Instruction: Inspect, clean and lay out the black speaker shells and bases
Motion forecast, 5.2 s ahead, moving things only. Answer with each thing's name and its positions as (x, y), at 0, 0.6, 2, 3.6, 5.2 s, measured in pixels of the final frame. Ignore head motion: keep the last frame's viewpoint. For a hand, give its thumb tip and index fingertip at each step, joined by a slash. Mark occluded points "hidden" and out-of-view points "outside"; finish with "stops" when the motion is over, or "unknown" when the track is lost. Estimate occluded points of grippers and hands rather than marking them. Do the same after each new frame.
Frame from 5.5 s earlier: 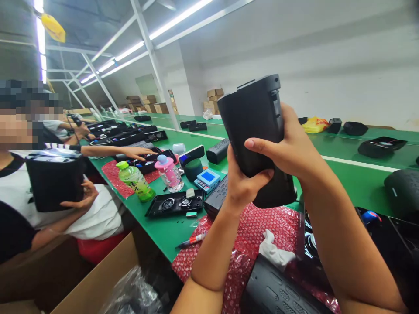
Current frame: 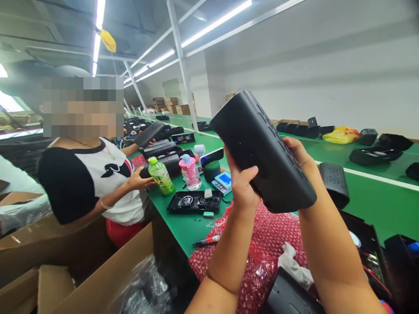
left hand: (257, 165)/(230, 136) (243, 152)/(239, 138) (251, 153)/(233, 134) (234, 150)/(238, 139) (243, 151)/(243, 143)
right hand: (279, 143)/(259, 149) (272, 145)/(255, 153) (276, 143)/(256, 146) (268, 147)/(260, 157) (270, 148)/(260, 156)

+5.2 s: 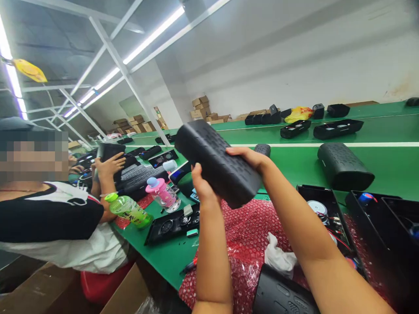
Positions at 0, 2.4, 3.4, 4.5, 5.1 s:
black speaker shell: (217, 163) hidden (263, 171) stops
black speaker shell: (285, 294) (285, 294) outside outside outside
left hand: (198, 162)/(201, 152) (243, 174)/(245, 176) outside/(276, 262) outside/(256, 278) outside/(258, 274)

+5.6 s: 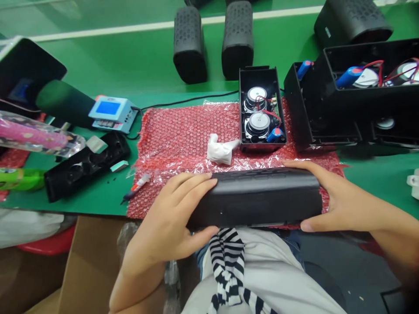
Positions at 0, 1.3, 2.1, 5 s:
black speaker shell: (254, 199) (264, 202) (230, 206) (239, 186)
left hand: (216, 223)/(215, 183) (222, 222)/(236, 210) (215, 213)/(230, 203) (231, 213)/(233, 199)
right hand: (296, 220)/(283, 166) (263, 207)/(231, 172) (243, 164)/(236, 168) unknown

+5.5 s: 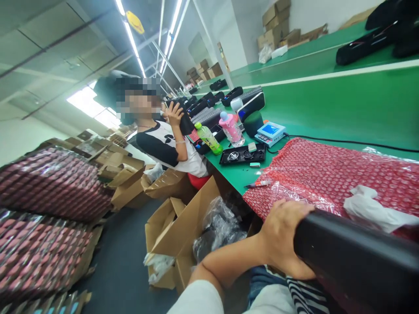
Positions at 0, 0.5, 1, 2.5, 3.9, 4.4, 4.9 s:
black speaker shell: (363, 260) (329, 202) (308, 195) (331, 186) (334, 196) (331, 192) (325, 188)
left hand: (335, 279)/(314, 210) (317, 255)/(277, 208) (295, 195)/(283, 161) (333, 203)/(310, 166) (339, 216)/(309, 162) (341, 216)/(308, 166) (337, 211)/(306, 166)

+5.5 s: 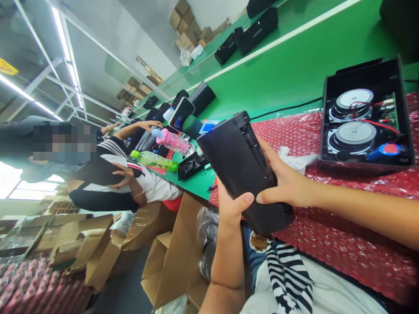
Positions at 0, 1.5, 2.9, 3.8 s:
black speaker shell: (245, 173) (246, 174) (249, 176) (259, 176)
left hand: (254, 192)/(228, 159) (253, 195)/(231, 162) (257, 199)/(229, 159) (274, 199)/(236, 152)
right hand: (256, 198)/(251, 136) (256, 198)/(251, 137) (249, 191)/(250, 140) (255, 177)/(255, 131)

